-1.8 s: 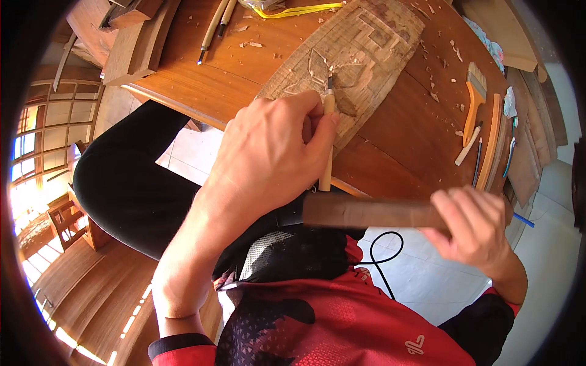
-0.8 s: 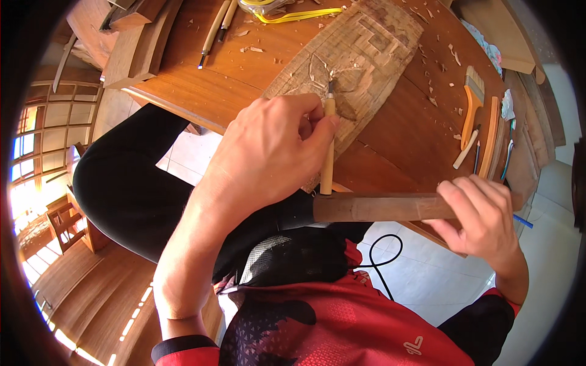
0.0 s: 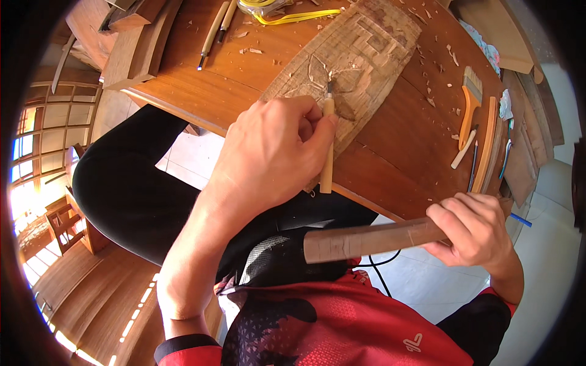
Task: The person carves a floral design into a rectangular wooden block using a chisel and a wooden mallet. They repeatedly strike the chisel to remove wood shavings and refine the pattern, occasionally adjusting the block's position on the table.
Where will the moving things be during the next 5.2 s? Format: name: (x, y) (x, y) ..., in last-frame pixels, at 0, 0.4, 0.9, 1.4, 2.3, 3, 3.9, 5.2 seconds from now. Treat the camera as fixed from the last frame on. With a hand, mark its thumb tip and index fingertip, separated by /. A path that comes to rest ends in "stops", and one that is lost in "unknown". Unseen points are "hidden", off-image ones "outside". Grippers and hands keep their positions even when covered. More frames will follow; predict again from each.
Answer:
wooden-handled carving chisel: (328, 137) (328, 137) (330, 136) (329, 133) (329, 130) (327, 125) (329, 130) (269, 29)
dark wooden stick mallet: (403, 235) (401, 280) (404, 210) (412, 204) (410, 203) (402, 199) (395, 238) (405, 213)
left hand: (329, 122)/(306, 135) (329, 124)/(306, 134) (329, 121)/(308, 132) (335, 120)/(309, 134) (335, 116)/(312, 130) (332, 115)/(313, 130) (336, 116)/(309, 127) (289, 14)/(279, 29)
right hand: (420, 243)/(436, 214) (414, 270)/(427, 238) (419, 225)/(438, 197) (417, 229)/(437, 200) (414, 227)/(439, 199) (413, 232)/(439, 206) (413, 236)/(437, 210) (420, 225)/(441, 204)

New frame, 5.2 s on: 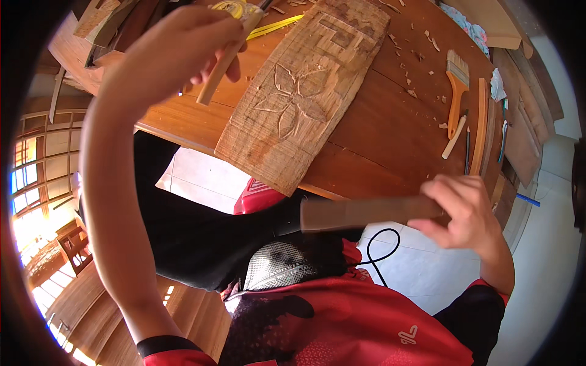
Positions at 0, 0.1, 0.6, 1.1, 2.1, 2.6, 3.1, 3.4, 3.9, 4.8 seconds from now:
wooden-handled carving chisel: (231, 50) (241, 59) (286, 29) (326, 99) (187, 2) (334, 47) (309, 27) (300, 36) (287, 45) (286, 41)
dark wooden stick mallet: (394, 210) (409, 147) (414, 122) (412, 120) stops
left hand: (245, 33)/(241, 47) (237, 52)/(236, 63) (275, 62)/(282, 42) (285, 82)/(287, 73) (201, 7)/(204, 15) outside/(365, 19) (258, 54)/(258, 58) (278, 57)/(283, 52) (277, 68)/(281, 60) (286, 63)/(286, 51)
right hand: (410, 221)/(430, 198) (425, 176)/(444, 160) (408, 114)/(437, 137) (403, 108)/(430, 131) (400, 101)/(422, 106) (321, 69)/(321, 18) (313, 7)/(304, 12) (302, 14)/(294, 18) (264, 17)/(291, 16) (395, 125)/(421, 114)

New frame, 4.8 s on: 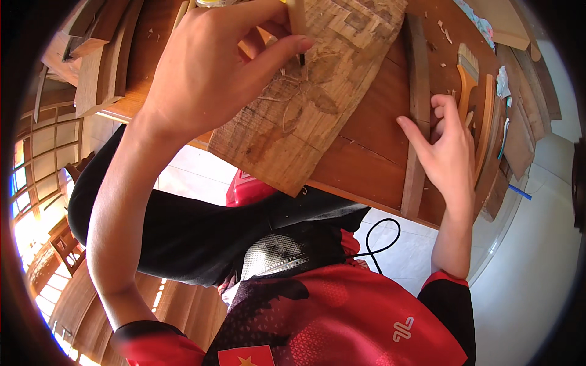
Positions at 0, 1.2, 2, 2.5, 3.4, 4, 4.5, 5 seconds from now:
wooden-handled carving chisel: (297, 18) (299, 16) (303, 34) (302, 44) (296, 62) (296, 59) (298, 65) (272, 53)
dark wooden stick mallet: (419, 112) (494, 71) (486, 64) (483, 54) (505, 53) (507, 62) (503, 62) (487, 57)
left hand: (296, 44)/(295, 30) (298, 36)/(292, 24) (312, 22)/(294, 32) (320, 25)/(288, 27) (309, 28)/(286, 25) (307, 28)/(286, 21) (319, 36)/(292, 27) (285, 35)/(281, 25)
right hand: (406, 118)/(433, 108) (434, 4)/outside outside outside outside outside outside outside

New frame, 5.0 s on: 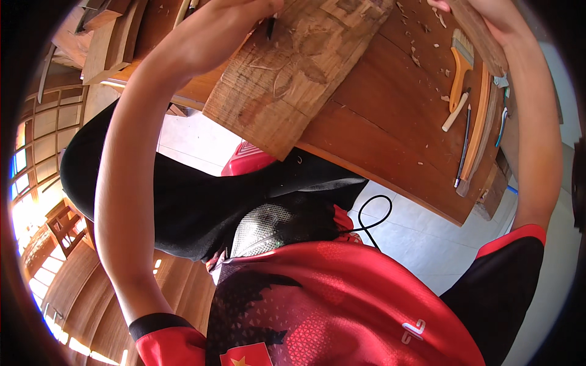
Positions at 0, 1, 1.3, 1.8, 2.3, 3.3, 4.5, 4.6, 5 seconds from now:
wooden-handled carving chisel: (271, 24) (161, 17) (173, 22) (188, 6) (171, 25) (257, 11) stops
dark wooden stick mallet: (472, 26) outside outside outside (437, 55) (432, 68) (415, 66) stops
carved rectangular wooden block: (300, 53) (300, 53) (303, 54) (304, 39) (317, 48) (317, 48) (331, 34) (319, 35) (321, 37)
left hand: (282, 3)/outside (164, 32)/(178, 41) (173, 36)/(186, 48) (184, 21)/(195, 37) (183, 55)/(183, 59) (263, 77)/(292, 57) (268, 65)/(293, 37) (270, 68)/(290, 38) (287, 65)/(299, 28)
right hand: outside outside outside outside (436, 40)/(441, 42) (427, 56)/(445, 61) (404, 53)/(425, 55) stops

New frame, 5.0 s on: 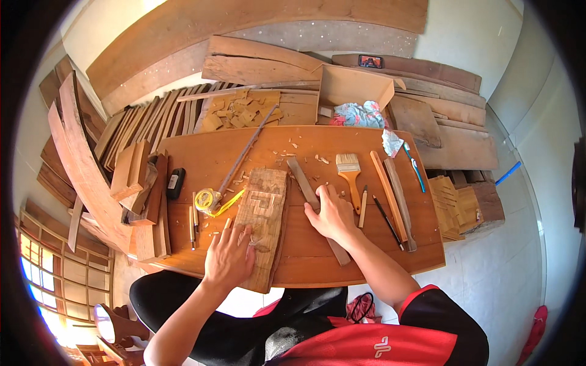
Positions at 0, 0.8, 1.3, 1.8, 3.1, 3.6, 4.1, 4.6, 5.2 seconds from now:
wooden-handled carving chisel: (226, 226) (226, 226) (226, 226) (223, 231) (219, 233) (225, 236) (221, 233) stops
dark wooden stick mallet: (317, 209) (317, 209) (317, 209) (317, 209) (317, 209) (317, 209) (317, 209) (320, 212) (297, 190)
left hand: (251, 249)/(248, 228) (251, 239)/(248, 236) (221, 232)/(210, 219) (221, 237)/(215, 232) (230, 233)/(219, 223) (236, 238)/(227, 226) (231, 233)/(212, 215) (231, 234)/(216, 221) (227, 236)/(214, 228)
right hand: (308, 205)/(321, 196) (306, 205)/(319, 195) (307, 202)/(320, 194) (308, 204)/(321, 195) (309, 204)/(320, 195) (310, 204)/(321, 193) (310, 204)/(321, 193) (310, 203)/(320, 192) (303, 192)/(306, 179)

